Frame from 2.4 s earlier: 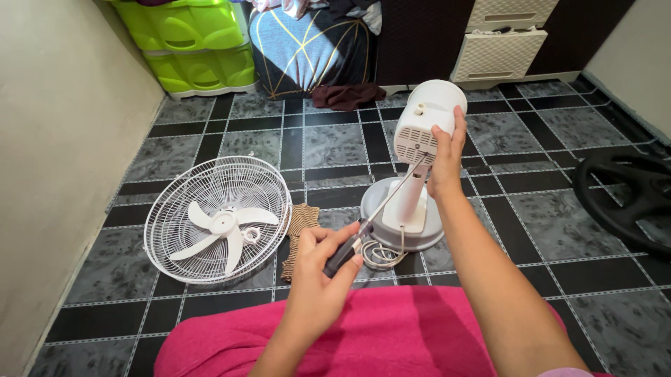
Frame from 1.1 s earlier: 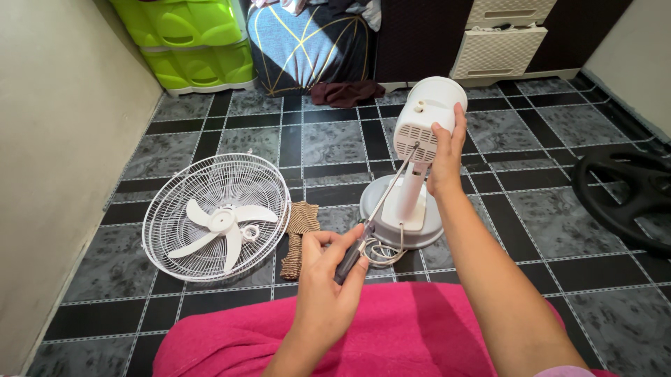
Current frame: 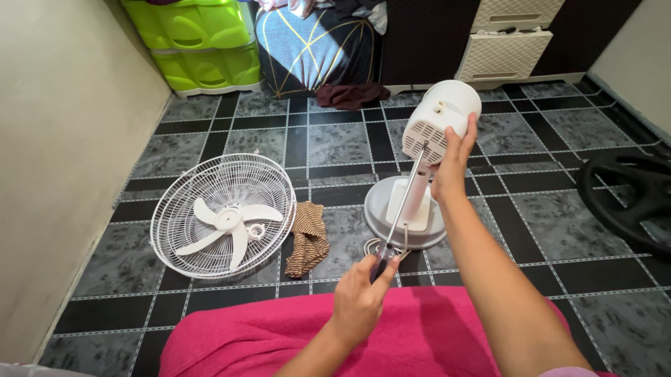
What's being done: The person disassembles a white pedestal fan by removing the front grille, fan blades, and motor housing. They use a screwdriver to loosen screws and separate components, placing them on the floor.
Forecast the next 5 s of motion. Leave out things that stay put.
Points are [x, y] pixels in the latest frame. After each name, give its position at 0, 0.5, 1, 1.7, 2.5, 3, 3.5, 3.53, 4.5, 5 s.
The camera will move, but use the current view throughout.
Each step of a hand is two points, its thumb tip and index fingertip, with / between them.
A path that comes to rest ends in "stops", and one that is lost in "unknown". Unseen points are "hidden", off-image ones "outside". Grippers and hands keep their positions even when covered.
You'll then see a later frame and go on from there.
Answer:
long screwdriver with dark handle: [394, 230] [374, 225] [373, 226] [381, 224] [371, 215] [370, 217] [377, 218] [376, 218] [380, 212] [373, 212]
white fan body with motor and gray base: [423, 171] [423, 171] [422, 149] stops
left hand: [381, 281]/[396, 255] [349, 247]/[357, 249] [340, 240]/[365, 251] [356, 240]/[376, 253] [355, 251]/[340, 211] [363, 251]/[349, 230] [345, 230]/[373, 247] [348, 234]/[369, 244] [360, 245]/[354, 228] [365, 249]/[354, 226]
right hand: [452, 132]/[472, 116] [438, 127]/[462, 106] [457, 147]/[447, 152] [418, 152]/[409, 148] [420, 147]/[415, 145] [419, 144]/[412, 146] [421, 145]/[416, 143] [422, 145]/[416, 143] [428, 142]/[422, 145] [421, 144]/[417, 146]

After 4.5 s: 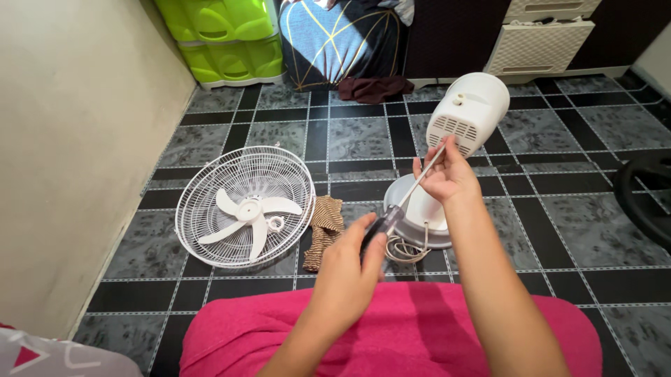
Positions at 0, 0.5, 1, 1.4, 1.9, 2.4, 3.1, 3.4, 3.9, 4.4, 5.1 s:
long screwdriver with dark handle: [399, 206] [393, 206] [390, 207] [394, 161] [509, 53] [468, 83] [377, 127] [372, 123] [347, 196] [339, 187] [340, 193]
white fan body with motor and gray base: [458, 138] [458, 138] [458, 138] [458, 138] [469, 135] [457, 157] [407, 186] [418, 175] [440, 205] [444, 199] [451, 210]
left hand: [380, 238]/[374, 221] [385, 243]/[374, 220] [362, 227]/[376, 225] [375, 207]/[378, 186] [492, 94]/[467, 79] [447, 134]/[432, 113] [380, 184]/[366, 165] [380, 180]/[373, 157] [352, 237]/[347, 220] [355, 224]/[351, 213] [354, 230]/[348, 218]
right hand: [452, 137]/[445, 140] [444, 139]/[439, 141] [447, 144]/[437, 142] [449, 142]/[435, 140] [480, 153]/[442, 136] [462, 165]/[428, 155] [430, 186]/[396, 169] [439, 181]/[406, 158] [397, 244]/[381, 231] [386, 228]/[371, 224] [393, 257]/[386, 260]

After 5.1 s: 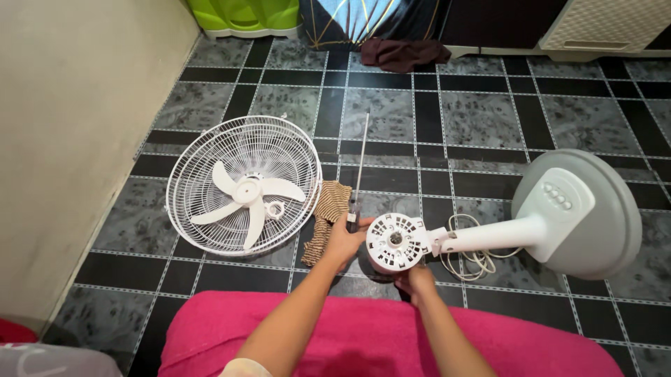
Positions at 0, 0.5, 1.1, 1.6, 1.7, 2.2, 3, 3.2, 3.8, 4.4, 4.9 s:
long screwdriver with dark handle: [358, 188] [372, 203] [394, 168] [409, 169] [414, 171] [414, 170] [427, 182] [438, 180] [423, 179] [411, 193] [417, 195]
left hand: [369, 234]/[364, 218] [359, 214]/[350, 199] [415, 167]/[395, 140] [429, 178]/[412, 149] [432, 184]/[418, 154] [432, 184]/[417, 153] [432, 197]/[429, 166] [437, 196]/[435, 168] [420, 193]/[414, 170] [418, 194]/[430, 158] [443, 183]/[435, 149]
right hand: [408, 261]/[400, 263] [399, 255]/[428, 221] [385, 256]/[423, 213] [384, 254]/[425, 212] [384, 254]/[426, 212] [385, 256]/[426, 213] [403, 233]/[428, 200] [414, 202]/[415, 187] [413, 196]/[407, 192] [411, 196]/[403, 189] [419, 177]/[431, 155]

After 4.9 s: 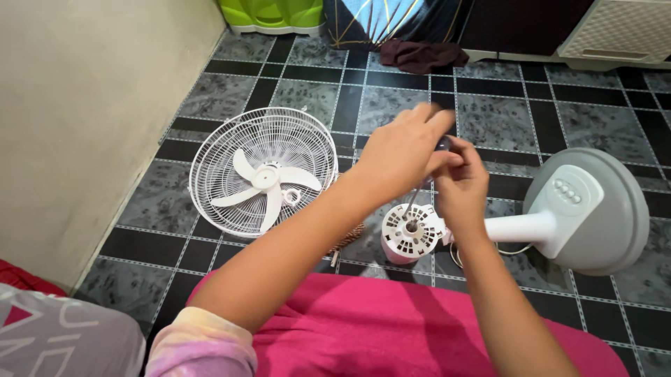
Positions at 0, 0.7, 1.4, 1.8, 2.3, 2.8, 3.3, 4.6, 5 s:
long screwdriver with dark handle: [428, 173] [414, 194] [416, 190] [411, 195] [414, 193] [429, 173] [436, 157] [438, 152] [432, 154]
left hand: [453, 160]/[447, 128] [460, 150]/[424, 139] [456, 159]/[445, 131] [440, 150]/[430, 135] [443, 157]/[448, 137] [457, 166]/[470, 138] [463, 166]/[448, 141] [448, 160]/[449, 126] [467, 159]/[424, 136]
right hand: [430, 158]/[442, 138] [419, 162]/[439, 142] [430, 156]/[437, 139] [450, 163]/[440, 145] [432, 164]/[428, 148] [430, 169]/[441, 148] [428, 175]/[430, 163] [433, 173]/[432, 158] [417, 181]/[435, 161]

